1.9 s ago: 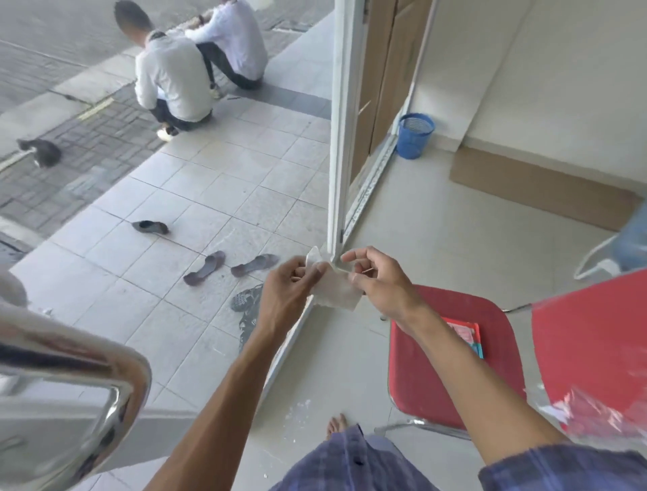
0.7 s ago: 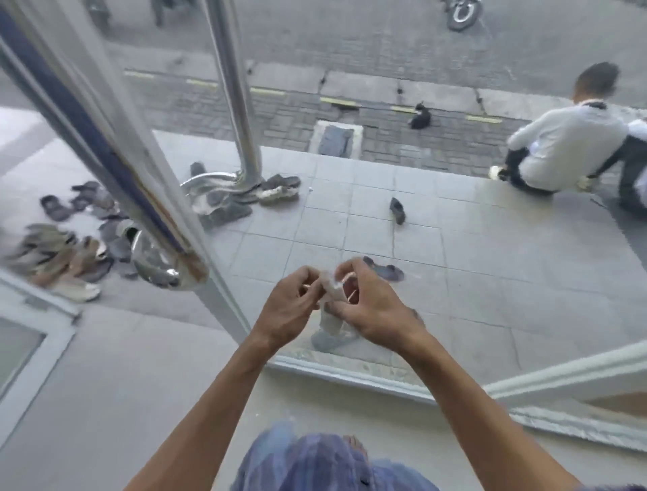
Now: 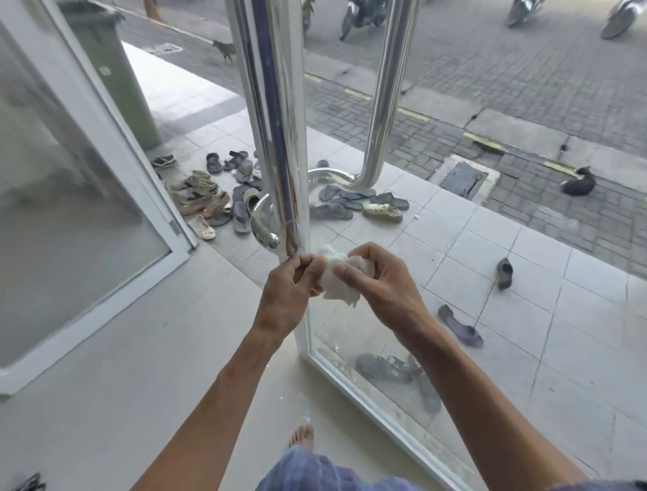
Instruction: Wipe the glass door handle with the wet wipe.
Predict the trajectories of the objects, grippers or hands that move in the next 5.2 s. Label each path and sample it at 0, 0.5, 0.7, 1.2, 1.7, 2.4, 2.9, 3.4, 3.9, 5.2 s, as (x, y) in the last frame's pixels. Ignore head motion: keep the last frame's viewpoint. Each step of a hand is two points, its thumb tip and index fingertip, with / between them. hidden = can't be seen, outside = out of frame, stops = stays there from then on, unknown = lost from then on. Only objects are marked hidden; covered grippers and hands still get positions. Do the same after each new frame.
white wet wipe: (340, 275) (331, 213) (314, 195) (288, 152) (281, 41) outside outside outside outside outside
left hand: (320, 257)/(325, 263) (277, 241)/(293, 262) (268, 215)/(280, 228) (257, 138)/(262, 145) (236, 39)/(244, 44) outside outside outside outside outside
right hand: (336, 266)/(345, 270) (341, 197)/(332, 190) (321, 176)/(312, 168) (294, 158)/(295, 131) (281, 55)/(281, 33) outside outside outside outside outside

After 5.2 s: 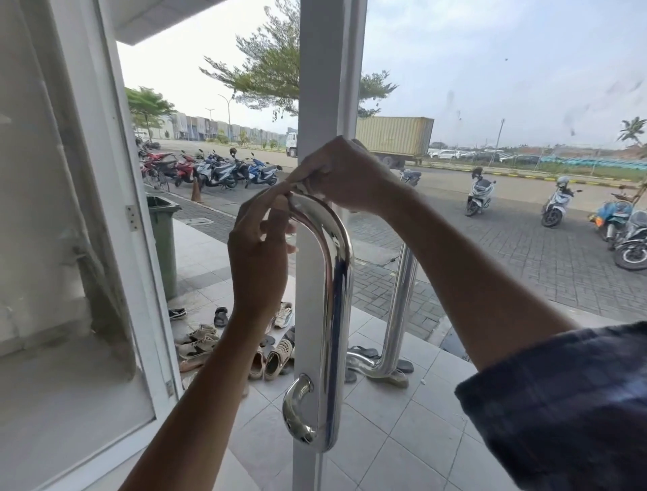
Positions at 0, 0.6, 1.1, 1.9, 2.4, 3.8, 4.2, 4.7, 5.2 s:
white wet wipe: (299, 187) (302, 185) (346, 254) (334, 396) (317, 420) (310, 432) (306, 420) (305, 415) (296, 380)
left hand: (278, 198)/(288, 182) (294, 212)/(278, 190) (326, 284)/(319, 271) (313, 391)/(328, 374) (312, 416)/(313, 401) (303, 440)/(312, 426) (293, 407)/(298, 400) (300, 422)/(305, 425) (298, 379)/(293, 379)
right hand: (306, 177)/(292, 174) (325, 199)/(303, 193) (342, 282)/(329, 287) (333, 400)/(331, 397) (327, 418)/(322, 409) (310, 447)/(308, 440) (324, 446)/(322, 449) (355, 413)/(348, 416) (352, 400)/(344, 400)

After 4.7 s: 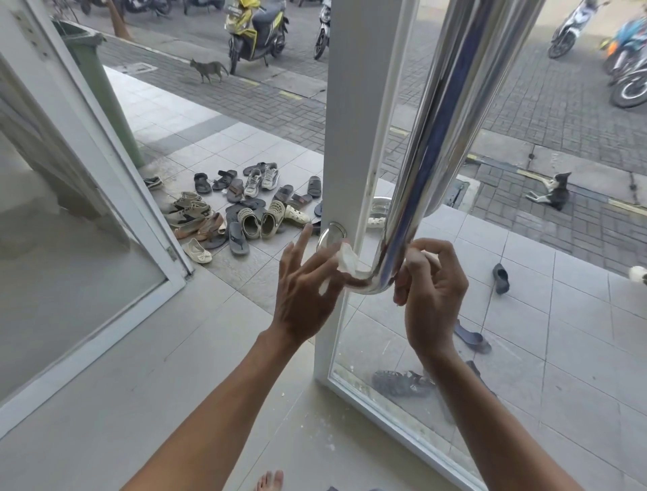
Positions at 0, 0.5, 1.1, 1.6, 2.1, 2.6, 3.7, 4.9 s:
white wet wipe: (345, 261) (331, 228) (329, 223) (316, 255) (334, 230) (343, 243) (335, 232) (334, 253)
left hand: (343, 268)/(344, 270) (334, 227)/(324, 227) (332, 231)/(333, 236) (324, 227)/(343, 249) (342, 231)/(344, 227) (345, 230)/(321, 241) (334, 226)/(346, 245) (354, 258)/(355, 271)
right hand: (415, 253)/(408, 257) (407, 241)/(400, 242) (403, 245)/(393, 245) (399, 252)/(389, 254) (394, 250)/(385, 253) (393, 246)/(377, 247) (385, 258)/(366, 251) (385, 263)/(370, 265)

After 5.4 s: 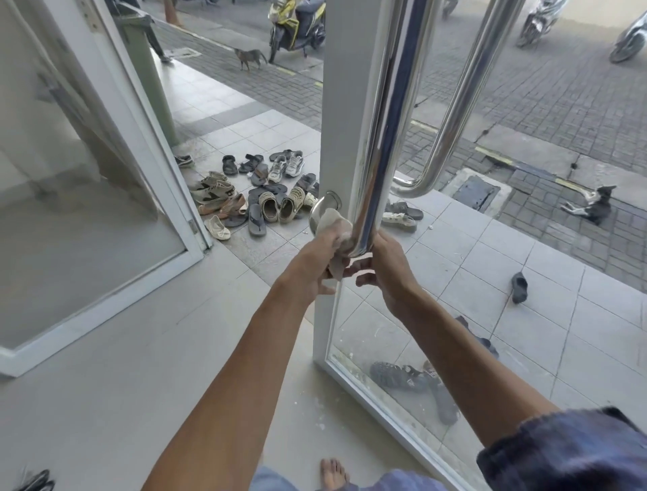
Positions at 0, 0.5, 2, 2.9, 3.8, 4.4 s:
white wet wipe: (335, 231) (333, 230) (334, 253) (330, 230) (351, 258) (368, 249)
left hand: (345, 222)/(359, 250) (346, 228)/(369, 251) (307, 252)/(311, 235) (318, 239)/(316, 236) (325, 248)/(329, 251) (332, 252)/(335, 245)
right hand: (361, 233)/(347, 245) (349, 242)/(339, 258) (338, 230)/(332, 242) (363, 225)/(346, 233) (359, 258)/(357, 248) (369, 259)/(361, 244)

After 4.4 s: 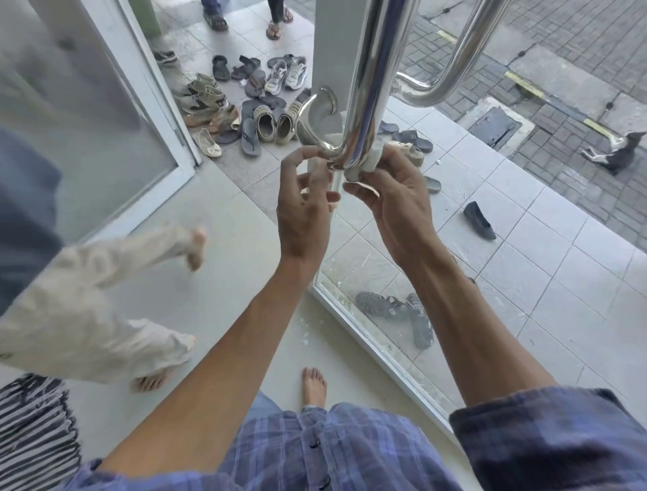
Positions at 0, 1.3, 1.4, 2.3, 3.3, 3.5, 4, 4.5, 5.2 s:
white wet wipe: (362, 162) (335, 140) (338, 139) (346, 138) (365, 98) (372, 70) (375, 66) (373, 103) (362, 120)
left hand: (317, 160)/(322, 154) (303, 158)/(317, 147) (303, 154)/(317, 143) (292, 137)/(305, 127) (317, 88)/(332, 97) (321, 58)/(341, 67) (325, 10)/(353, 26) (313, 39)/(345, 36) (304, 21)/(346, 19)
right hand: (361, 175)/(354, 155) (321, 148)/(334, 139) (317, 147)/(332, 145) (326, 139)/(339, 140) (339, 93)/(343, 98) (369, 38)/(354, 63) (401, 44)/(378, 63) (393, 103)/(357, 91) (360, 115)/(362, 78)

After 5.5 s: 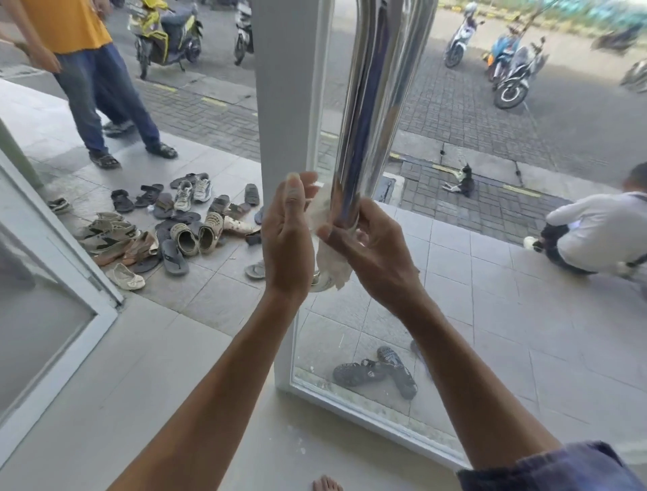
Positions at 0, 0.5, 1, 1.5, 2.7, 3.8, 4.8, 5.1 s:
white wet wipe: (330, 243) (328, 204) (351, 144) (354, 81) outside outside outside outside
left hand: (286, 182)/(318, 179) (299, 175)/(331, 174) (308, 103)/(352, 104) (291, 43)/(345, 47) outside outside (272, 7)/(313, 15) (285, 35)/(323, 48)
right hand: (318, 229)/(327, 220) (325, 176)/(335, 182) (328, 155)/(353, 129) (340, 33)/(378, 34) outside outside outside outside/(330, 23)

